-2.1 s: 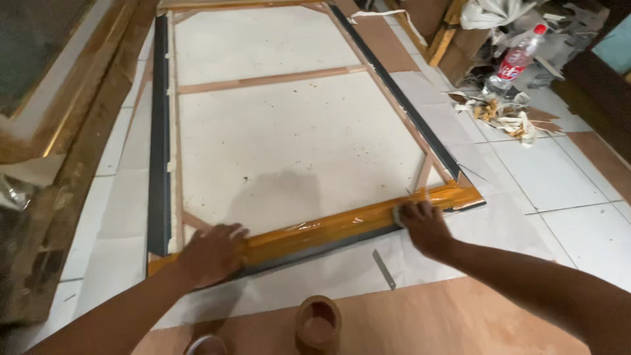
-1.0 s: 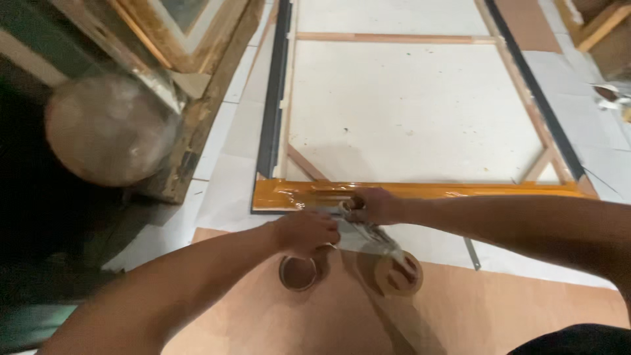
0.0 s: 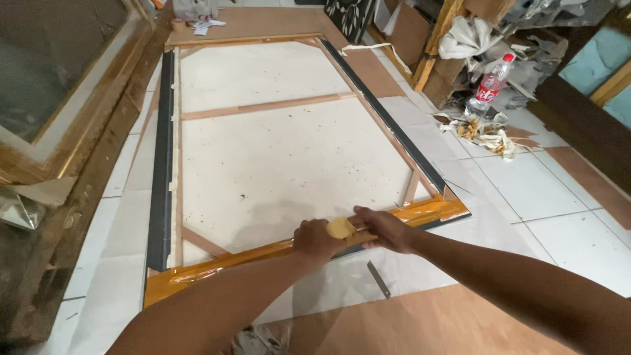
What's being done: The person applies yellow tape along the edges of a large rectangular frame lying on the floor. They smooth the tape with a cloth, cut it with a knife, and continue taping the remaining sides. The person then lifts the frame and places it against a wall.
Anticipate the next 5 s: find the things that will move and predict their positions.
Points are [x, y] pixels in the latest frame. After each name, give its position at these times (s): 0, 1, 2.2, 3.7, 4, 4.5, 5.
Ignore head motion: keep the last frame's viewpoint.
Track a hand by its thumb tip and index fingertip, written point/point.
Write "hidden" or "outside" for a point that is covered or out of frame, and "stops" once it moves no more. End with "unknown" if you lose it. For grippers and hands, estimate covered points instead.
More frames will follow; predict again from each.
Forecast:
yellow tape roll: [337, 230] [403, 223] [403, 225] [395, 229] [398, 229] [396, 233] [334, 240]
left hand: [352, 243]/[330, 229] [405, 236]/[400, 227] [403, 237]/[391, 226] [392, 242]/[387, 231] [395, 243]/[389, 230] [398, 246]/[391, 233] [334, 254]/[339, 239]
right hand: [351, 206]/[347, 220] [468, 208]/[470, 208] [463, 210]/[464, 209] [469, 220]/[465, 213] [429, 239]/[421, 215] [430, 241]/[435, 218] [406, 259]/[402, 224]

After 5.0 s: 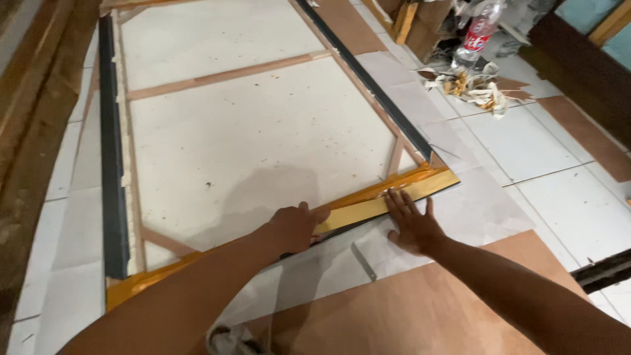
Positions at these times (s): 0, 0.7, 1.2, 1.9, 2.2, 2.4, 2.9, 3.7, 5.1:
yellow tape roll: [311, 225] [252, 253] [249, 254] [248, 254] [174, 285] [110, 314] [93, 322] stops
grey cloth rag: [235, 341] [235, 341] [235, 341] [235, 341] [235, 341] [235, 341] [235, 341] outside [258, 264]
left hand: [313, 239]/[318, 221] [254, 270]/[252, 255] [251, 272]/[248, 254] [252, 277]/[247, 255] [160, 308]/[174, 288] [94, 335]/[119, 309] [80, 338]/[103, 327] [84, 336]/[106, 325] [84, 345]/[96, 329]
right hand: [391, 234]/[386, 197] [305, 260]/[296, 221] [300, 267]/[288, 233] [269, 289]/[258, 254] [271, 283]/[252, 249] [272, 283]/[252, 251] [265, 285]/[248, 252] [238, 321]/[238, 307] [282, 278]/[262, 254]

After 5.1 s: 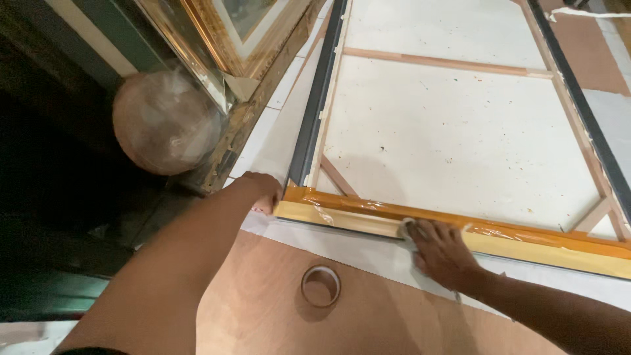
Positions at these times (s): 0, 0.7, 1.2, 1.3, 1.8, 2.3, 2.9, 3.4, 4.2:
yellow tape roll: [266, 203] [264, 202] [266, 201] [264, 203] [266, 203] [266, 205] [240, 198] stops
grey cloth rag: [412, 233] [283, 208] [286, 209] [286, 205] [326, 222] [293, 209] [441, 235] [560, 255] [575, 258]
left hand: [263, 216]/[269, 211] [271, 199]/[272, 196] [264, 200]/[269, 198] [265, 198]/[271, 201] [265, 200]/[276, 189] [272, 204]/[272, 195] [370, 245]/[385, 229] [484, 271]/[492, 244] [512, 272]/[534, 253]
right hand: [416, 257]/[407, 227] [290, 225]/[282, 207] [299, 224]/[285, 211] [297, 218]/[286, 203] [341, 238]/[333, 218] [294, 232]/[289, 207] [438, 253]/[439, 244] [546, 272]/[554, 257] [556, 280]/[568, 254]

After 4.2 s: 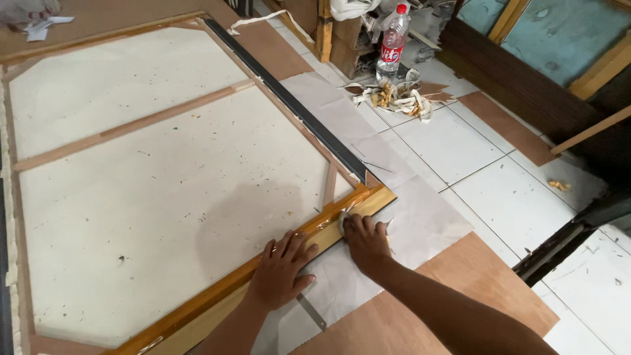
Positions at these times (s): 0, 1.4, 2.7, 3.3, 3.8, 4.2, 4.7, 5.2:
grey cloth rag: [348, 220] [395, 194] [243, 307] outside stops
thin metal knife blade: [312, 312] [312, 312] [312, 312] [313, 314] [225, 314] outside outside outside
left hand: [313, 276]/[316, 247] [320, 280]/[320, 245] outside [257, 340]/[265, 308] [161, 308]/[162, 286] outside outside outside
right hand: [353, 243]/[346, 218] [405, 205]/[392, 192] [250, 317]/[238, 308] [313, 306]/[322, 285] [233, 314]/[248, 301] outside outside outside

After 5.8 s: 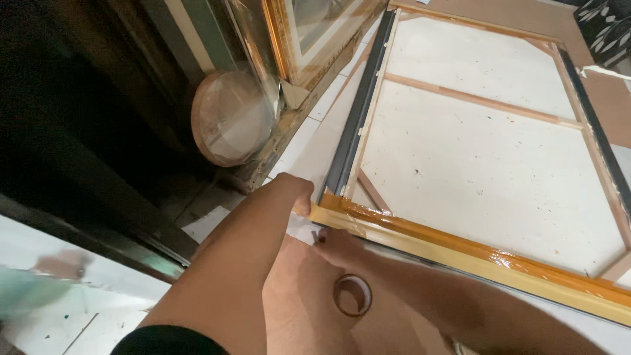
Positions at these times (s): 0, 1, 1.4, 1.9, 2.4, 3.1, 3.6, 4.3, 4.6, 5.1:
yellow tape roll: [304, 205] [397, 258] [407, 251] [416, 236] [410, 310] [413, 310] [413, 310] [412, 306] [425, 309] [474, 330]
thin brown tape roll: [352, 295] [352, 295] [352, 295] [352, 295] [352, 295] [352, 295] [352, 295] [360, 308] [400, 309] [478, 325]
grey cloth rag: [439, 292] [439, 292] [439, 292] [439, 292] [481, 326] [387, 237] [325, 213] [556, 354] outside outside
thin metal knife blade: [317, 237] [439, 303] [495, 299] [502, 317] outside outside [528, 352] [524, 342] [520, 336] [500, 326]
left hand: [306, 214]/[309, 198] [386, 281]/[391, 272] [389, 273]/[400, 266] [436, 243]/[402, 241] [404, 312]/[401, 284] [301, 205]/[315, 189] [296, 217]/[311, 199] [370, 326]/[409, 294] [423, 339]/[422, 314] [514, 345]/[482, 322]
right hand: [315, 246]/[321, 248] [431, 301]/[435, 302] [486, 289]/[480, 289] [473, 292]/[472, 300] [461, 306]/[464, 286] [401, 259]/[370, 241] [337, 236]/[312, 220] [522, 337]/[542, 343] [518, 342]/[524, 337] [500, 333]/[507, 337]

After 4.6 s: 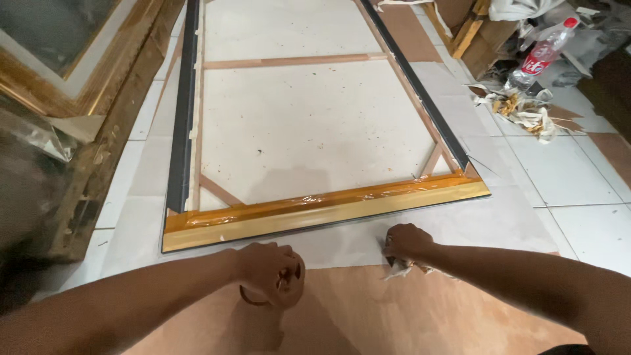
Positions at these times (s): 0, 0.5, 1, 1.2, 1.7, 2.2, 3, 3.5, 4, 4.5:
yellow tape roll: [288, 276] [335, 269] [479, 186] [519, 198] [537, 194] [531, 184] stops
thin brown tape roll: [256, 292] [329, 265] [455, 212] [472, 203] [512, 182] stops
grey cloth rag: [404, 264] [398, 268] [509, 213] [545, 230] [541, 221] [541, 221] [541, 221] [541, 221] [541, 221] hidden
large framed canvas: [301, 97] [301, 97] [301, 97] [301, 97] [301, 97] [302, 95] [279, 94] [277, 50] stops
left hand: [287, 305]/[290, 281] [365, 264]/[339, 259] [476, 228]/[469, 204] [492, 228]/[504, 217] [474, 205]/[473, 172] [380, 220]/[370, 190] [330, 226]/[320, 196] [373, 137]/[365, 101] outside outside
right hand: [385, 254]/[390, 247] [375, 254]/[382, 253] [489, 200]/[495, 204] [536, 216]/[540, 228] [523, 190]/[548, 180] [385, 220]/[368, 187] [340, 223]/[329, 200] [372, 131]/[377, 118] outside outside

